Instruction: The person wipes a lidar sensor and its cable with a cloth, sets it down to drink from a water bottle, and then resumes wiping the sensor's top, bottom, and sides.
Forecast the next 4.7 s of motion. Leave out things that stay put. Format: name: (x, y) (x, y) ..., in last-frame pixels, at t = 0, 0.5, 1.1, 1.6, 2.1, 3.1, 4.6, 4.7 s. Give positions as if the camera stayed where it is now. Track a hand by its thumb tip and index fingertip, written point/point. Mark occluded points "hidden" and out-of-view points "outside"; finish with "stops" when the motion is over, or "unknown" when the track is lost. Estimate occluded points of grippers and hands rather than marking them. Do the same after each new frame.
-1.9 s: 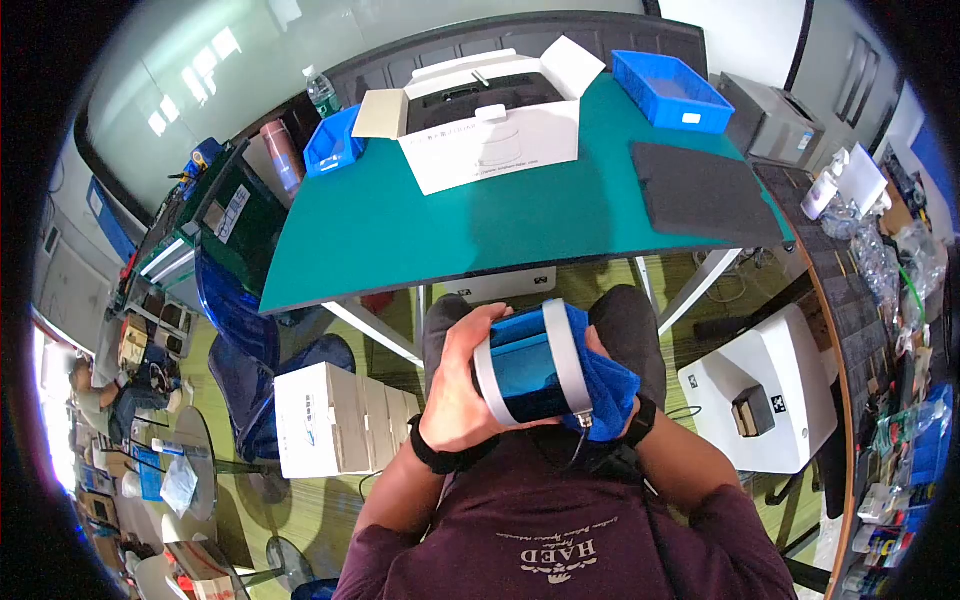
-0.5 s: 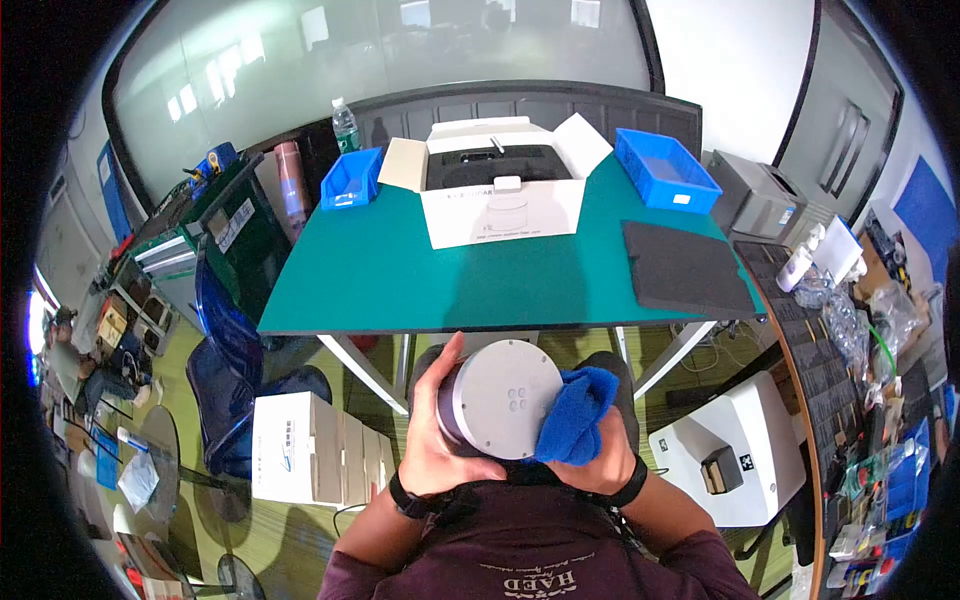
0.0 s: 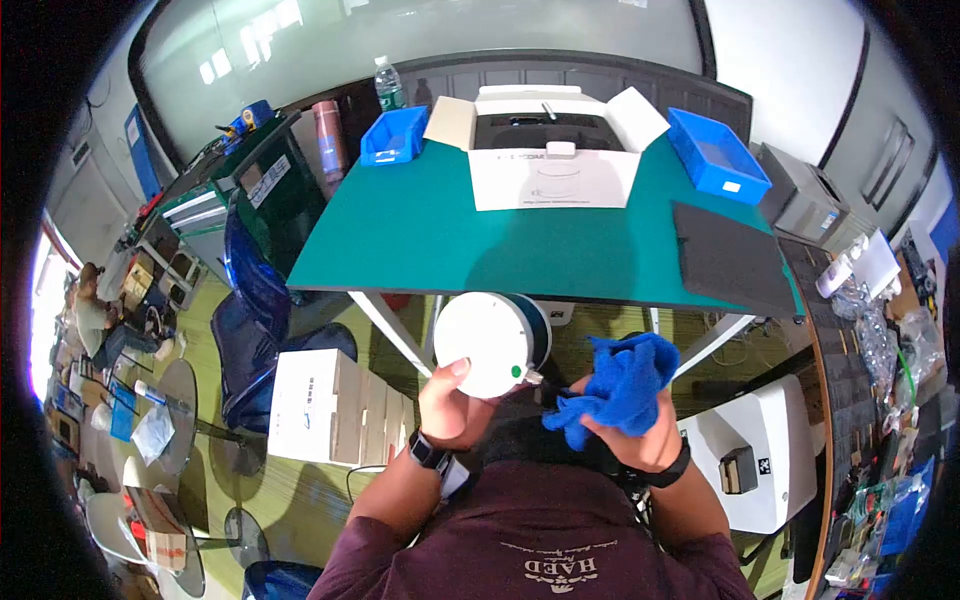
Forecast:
cylindrical blue and silver lidar sensor with cable: (492, 343) (470, 355) (509, 402) (506, 408) (486, 351) (536, 344) (527, 366) (522, 362)
blue cleaning cloth: (619, 387) (592, 376) (549, 416) (545, 417) (525, 332) (599, 340) (584, 363) (584, 354)
left hand: (465, 363)/(487, 320) (405, 344)/(475, 322) (458, 388)/(510, 373) (459, 357)/(506, 358) (446, 339)/(512, 317) (472, 339)/(541, 337) (473, 349)/(539, 342) (474, 341)/(533, 335)
right hand: (584, 417)/(592, 385) (564, 415)/(575, 373) (526, 392)/(511, 333) (538, 394)/(517, 344) (527, 418)/(498, 379) (609, 312)/(590, 293) (569, 335)/(581, 313) (566, 332)/(580, 309)

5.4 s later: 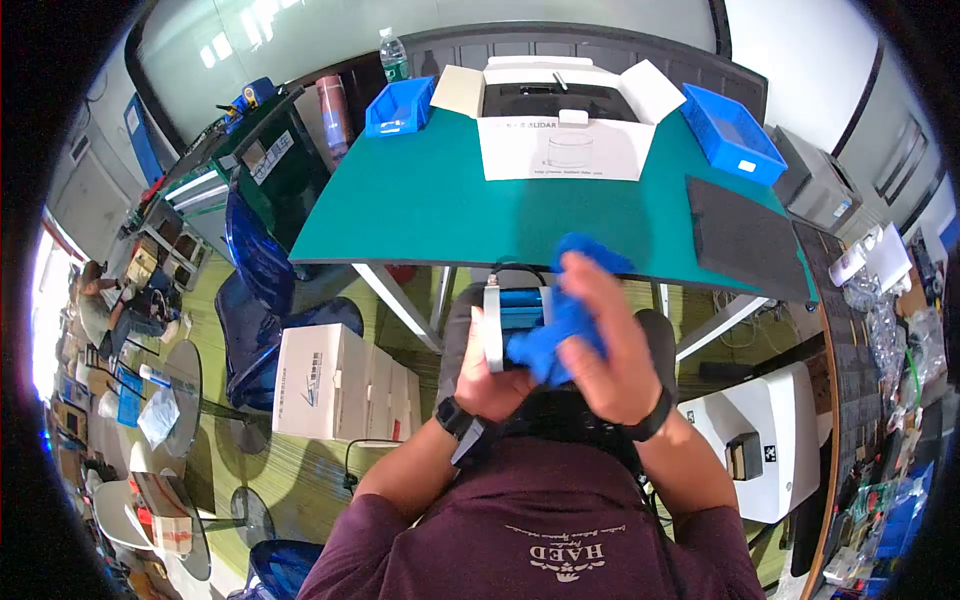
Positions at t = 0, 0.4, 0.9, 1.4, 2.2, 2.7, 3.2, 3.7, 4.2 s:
cylindrical blue and silver lidar sensor with cable: (514, 319) (508, 309) (514, 320) (521, 306) (598, 330) (591, 340) (555, 348) (451, 220) (499, 224)
blue cleaning cloth: (564, 319) (525, 348) (593, 318) (588, 338) (597, 384) (630, 340) (604, 326) (576, 321) (522, 295)
left hand: (469, 312)/(533, 301) (477, 293)/(537, 284) (466, 295)/(539, 297) (465, 286)/(516, 274) (565, 372)/(543, 275) (576, 377)/(550, 282) (559, 359)/(537, 292) (458, 255)/(425, 182) (468, 278)/(489, 205)
right hand: (562, 347)/(568, 282) (517, 368)/(515, 302) (602, 285)/(586, 280) (627, 302)/(578, 282) (649, 326)/(588, 305) (648, 346)/(596, 324) (597, 339)/(595, 309) (591, 310)/(581, 287) (519, 235)/(514, 252)

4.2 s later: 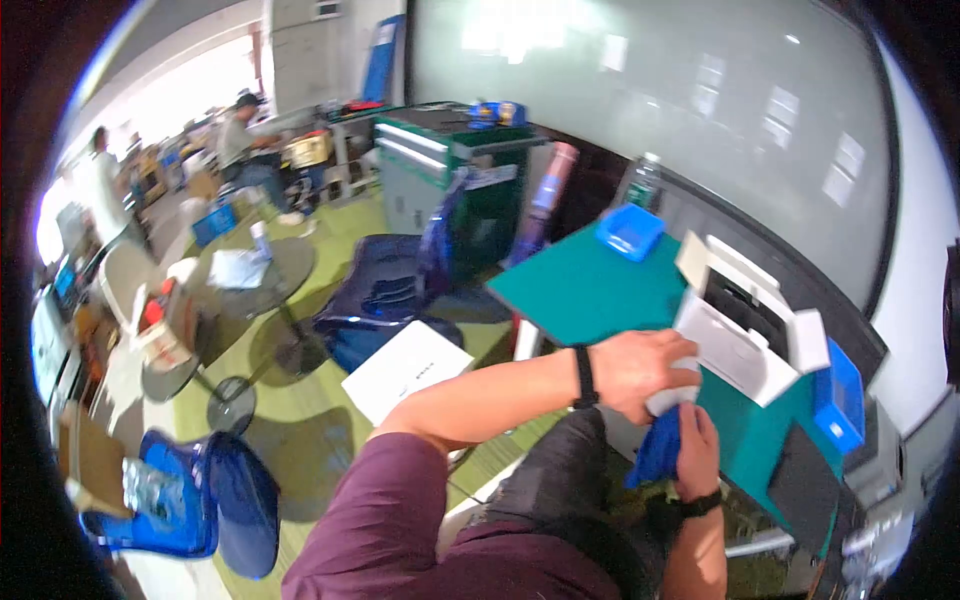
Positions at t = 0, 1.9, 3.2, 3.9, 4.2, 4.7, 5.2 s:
cylindrical blue and silver lidar sensor with cable: (674, 388) (624, 313) stops
blue cleaning cloth: (657, 447) hidden (730, 563) (714, 524) (642, 463) (606, 249) (657, 294)

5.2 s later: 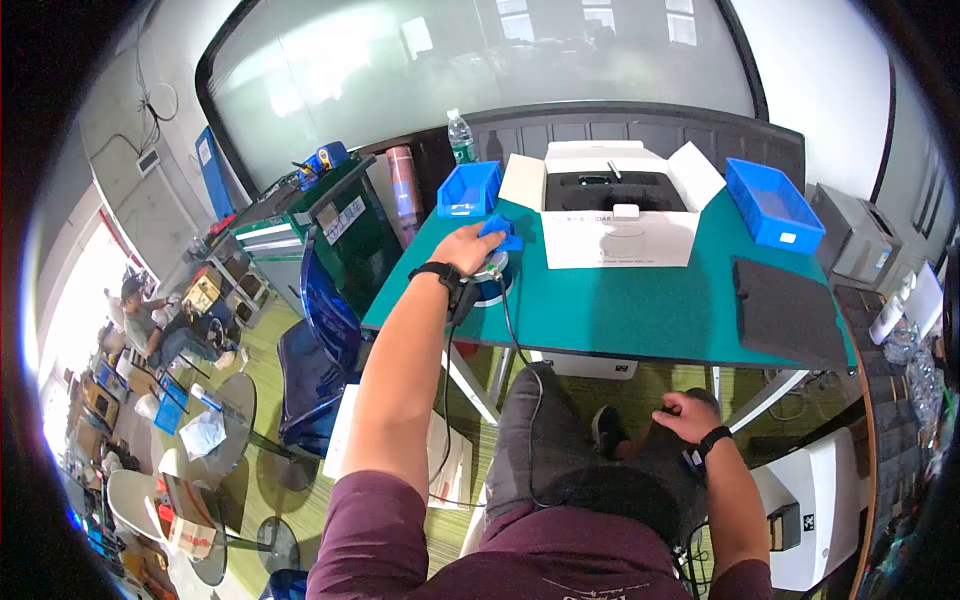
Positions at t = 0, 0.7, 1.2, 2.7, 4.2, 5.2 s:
cylindrical blue and silver lidar sensor with cable: (489, 276) (493, 276) (613, 286) (623, 283) stops
blue cleaning cloth: (501, 234) (474, 245) (600, 251) (614, 263) (615, 280) (616, 258)
left hand: (501, 234)/(489, 234) (484, 251)/(472, 242) (602, 263)/(584, 243) (611, 269)/(603, 252) (613, 283)/(605, 280) (637, 299)/(625, 274)
right hand: (656, 418)/(667, 399) (681, 395)/(672, 396) (670, 403)/(665, 399) stops

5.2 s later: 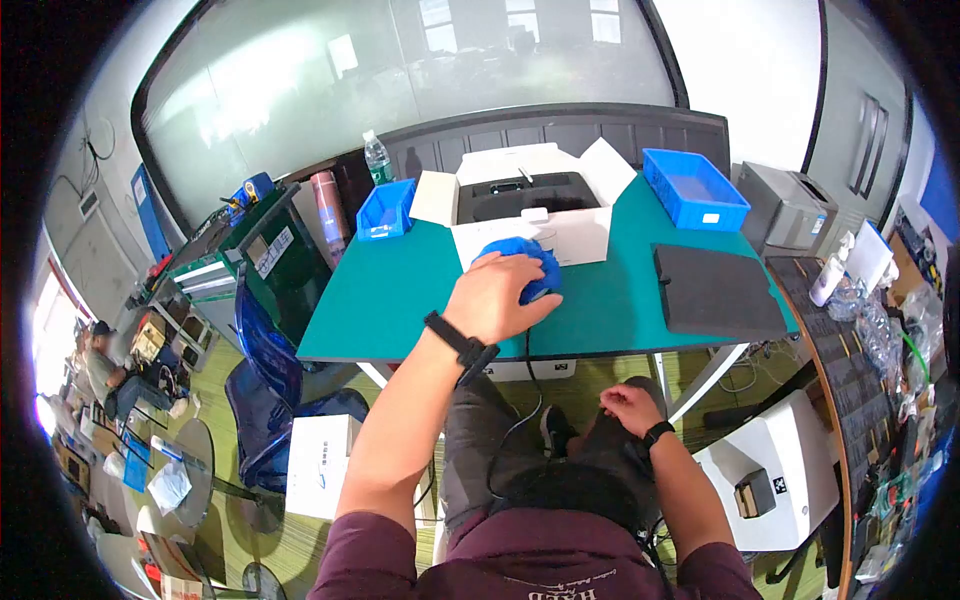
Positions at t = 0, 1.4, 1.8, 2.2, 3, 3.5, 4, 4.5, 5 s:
blue cleaning cloth: (525, 262) (514, 270) (505, 275) (507, 276) (504, 287) (492, 296) (524, 257) (509, 261) (512, 255)
left hand: (549, 299)/(537, 276) (543, 306)/(525, 270) (532, 315)/(516, 283) (534, 318)/(514, 284) (529, 325)/(511, 283) (486, 304)/(492, 275) (521, 267)/(525, 253) (528, 298)/(538, 276) (539, 284)/(548, 265)

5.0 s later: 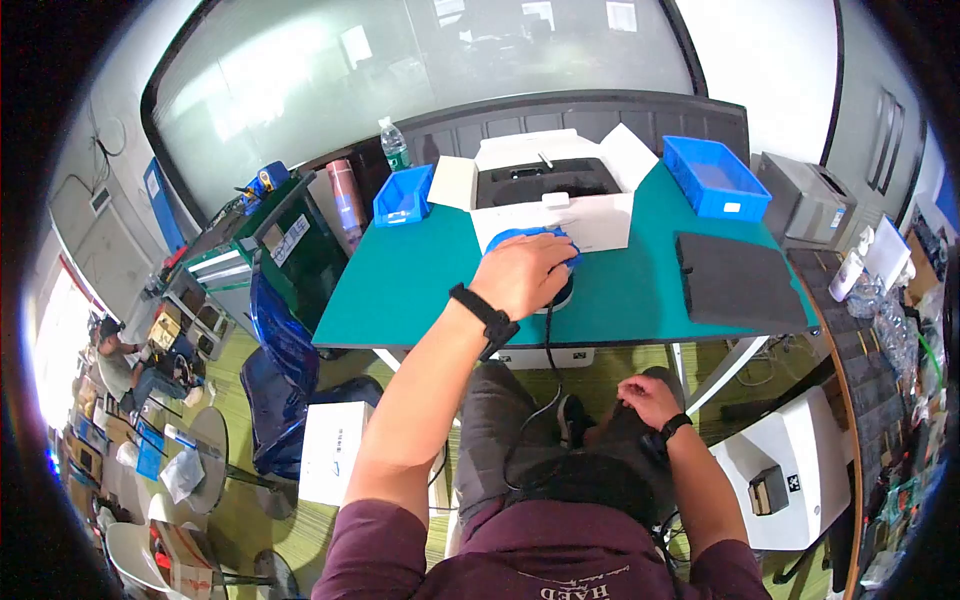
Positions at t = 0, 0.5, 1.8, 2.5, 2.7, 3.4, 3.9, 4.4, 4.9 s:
cylindrical blue and silver lidar sensor with cable: (552, 286) (552, 286) (552, 286) (552, 286) (552, 286) (552, 286) (504, 271) (492, 285) (547, 281)
blue cleaning cloth: (533, 240) (516, 288) (521, 290) (533, 304) (571, 253) (545, 243) (510, 298) (501, 291) (499, 293)
left hand: (560, 269)/(570, 250) (521, 260)/(533, 245) (512, 291)/(521, 254) (575, 267)/(586, 254) (578, 272)/(580, 241) (556, 250)/(539, 239) (499, 258)/(497, 275) (484, 263)/(492, 264) (486, 264)/(495, 267)
right hand: (621, 391)/(620, 391) (622, 391)/(620, 389) (622, 391)/(621, 390) (625, 391)/(622, 390) (627, 390)/(624, 389) (606, 398)/(608, 396) (541, 303)/(557, 239) (526, 282)/(546, 238) (597, 243)/(597, 253)

